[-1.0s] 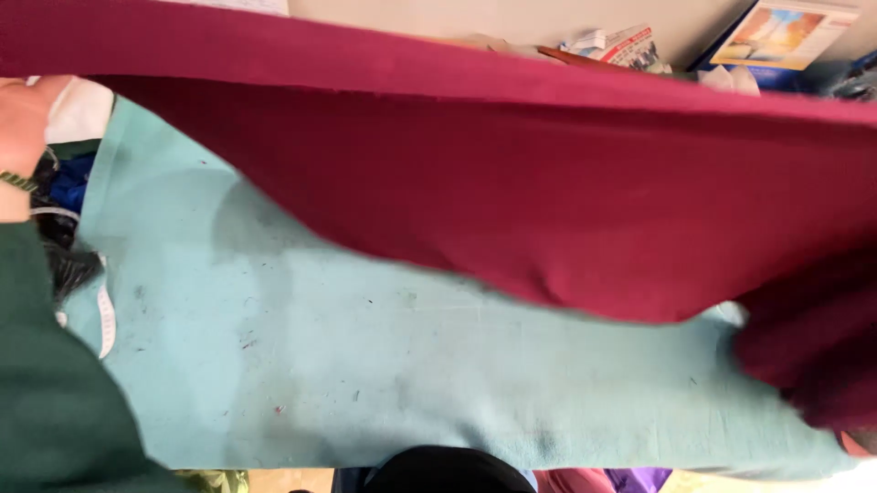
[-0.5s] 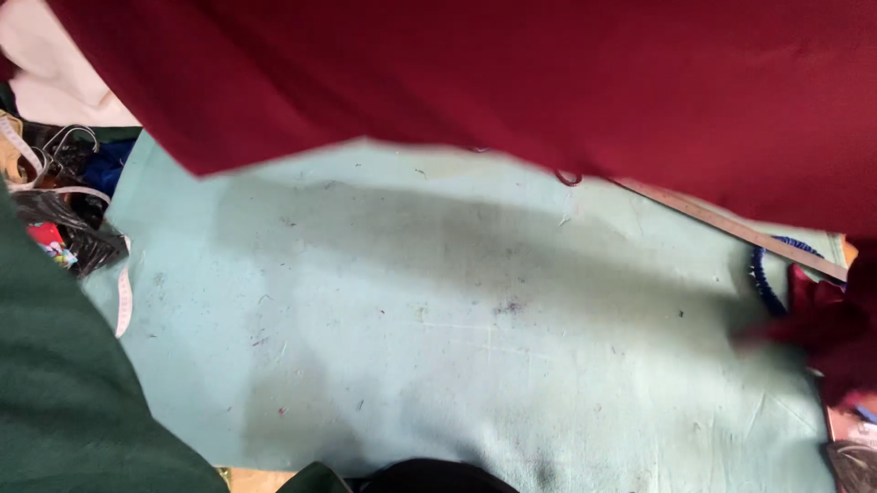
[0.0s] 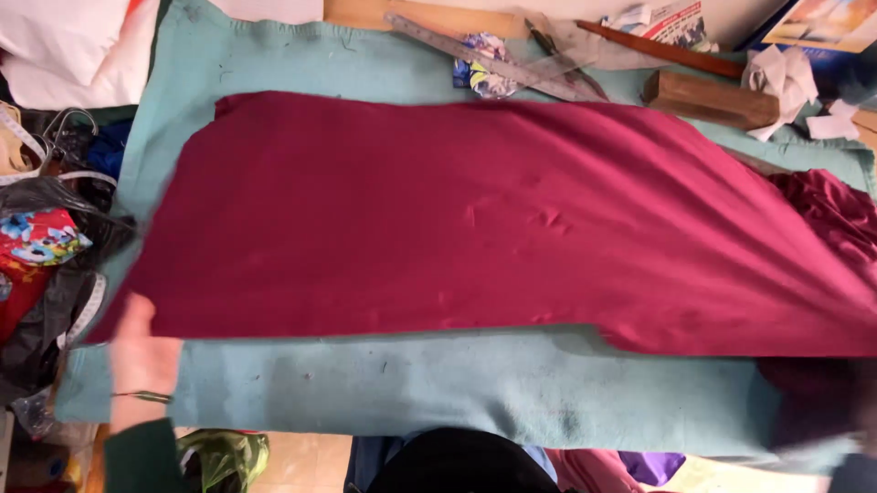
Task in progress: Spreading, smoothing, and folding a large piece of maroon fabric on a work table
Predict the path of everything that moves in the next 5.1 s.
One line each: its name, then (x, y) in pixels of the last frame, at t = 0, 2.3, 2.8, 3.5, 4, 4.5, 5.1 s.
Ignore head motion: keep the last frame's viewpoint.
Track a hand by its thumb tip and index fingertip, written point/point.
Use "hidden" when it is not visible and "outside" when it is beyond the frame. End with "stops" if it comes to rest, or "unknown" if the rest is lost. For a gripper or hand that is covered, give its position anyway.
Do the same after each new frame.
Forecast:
large maroon fabric: (480, 219) (448, 261) (421, 264) (433, 258) (428, 261) (414, 259) (398, 269)
white measuring tape: (85, 310) (85, 310) (85, 310) (119, 287) (72, 300) (60, 324) (60, 324)
left hand: (140, 297)/(160, 282) (154, 345)/(125, 341) (124, 357)/(117, 371) (130, 327)/(129, 320) (53, 343)/(55, 345) (129, 379)/(105, 381) (135, 378)/(113, 392)

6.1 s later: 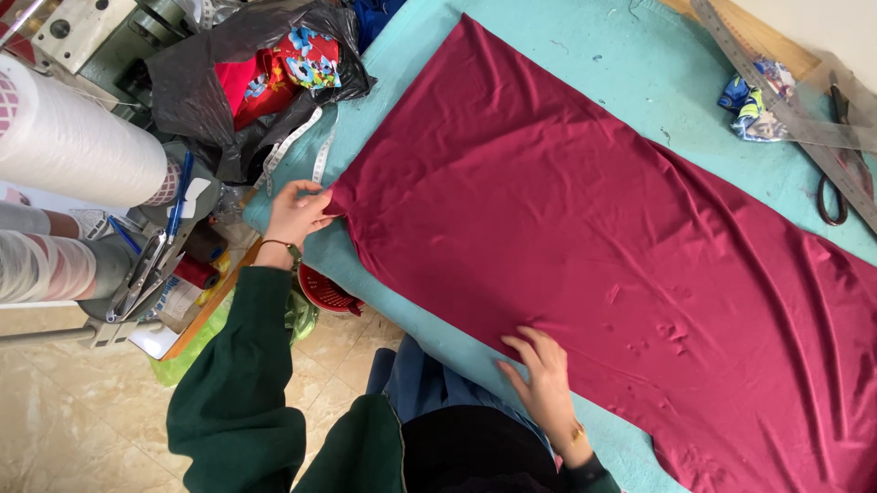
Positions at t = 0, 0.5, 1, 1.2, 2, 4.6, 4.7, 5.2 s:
large maroon fabric: (600, 260) (612, 261) (609, 258) (606, 259) (645, 281) hidden hidden hidden
left hand: (330, 193)/(319, 191) (406, 220)/(396, 208) (405, 235)/(403, 228) (349, 220)/(342, 210) (433, 167)/(456, 152) unknown
right hand: (499, 363)/(504, 338) (406, 246)/(414, 224) (432, 232)/(427, 233) (466, 210)/(464, 218) (453, 221)/(482, 183) unknown

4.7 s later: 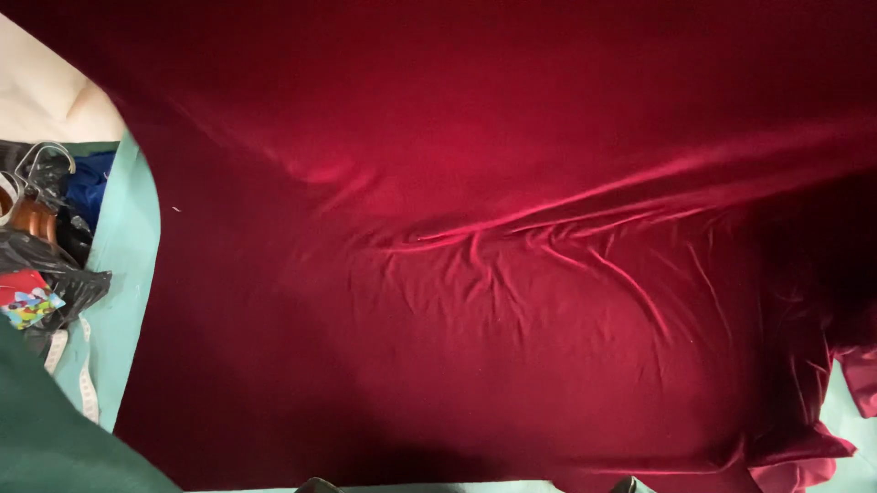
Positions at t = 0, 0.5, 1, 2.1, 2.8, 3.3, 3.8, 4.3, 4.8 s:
large maroon fabric: hidden hidden (500, 305) (494, 336) (503, 324) (493, 318) (491, 344) (487, 321) (486, 321)

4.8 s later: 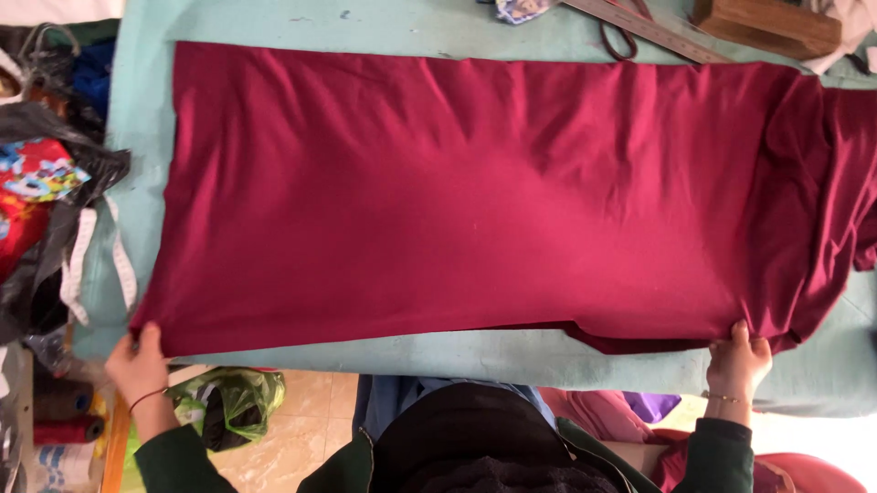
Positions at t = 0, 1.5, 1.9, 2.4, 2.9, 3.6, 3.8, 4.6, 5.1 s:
large maroon fabric: (493, 194) (497, 195) (508, 197) (506, 197) (502, 193) (488, 200) (482, 206) (453, 205) (424, 213)
left hand: (149, 318)/(151, 336) (160, 314)/(149, 316) (146, 309)/(135, 310) (134, 312)/(126, 311) (205, 243)/(197, 232) (211, 154)/(183, 142) (172, 171)/(158, 175) (176, 224)/(159, 226) (172, 330)/(166, 338)
right hand: (740, 319)/(745, 342) (710, 318)/(721, 334) (653, 329)/(668, 339) (634, 334)/(658, 348) (711, 298)/(715, 296) (666, 137)/(680, 114) (666, 144)/(681, 124) (613, 217)/(628, 193) (480, 272)/(484, 243)

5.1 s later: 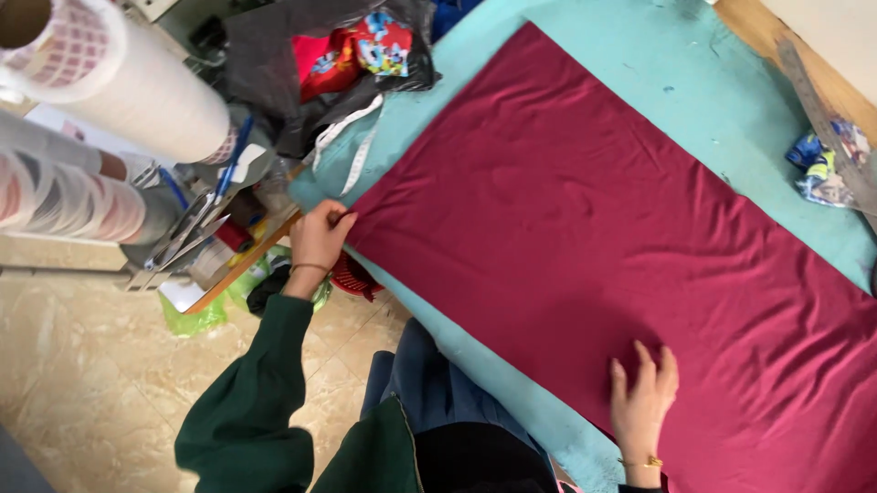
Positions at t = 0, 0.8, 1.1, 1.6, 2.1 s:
large maroon fabric: (623, 288) (625, 289) (641, 292) (699, 334) (722, 343)
left hand: (354, 216)/(345, 218) (346, 196)/(342, 189) (381, 202)/(378, 185) (459, 207)/(439, 177) (622, 184)/(650, 168)
right hand: (617, 365)/(639, 346) (596, 360)/(617, 339) (586, 360)/(607, 339) (642, 423)/(674, 406) outside

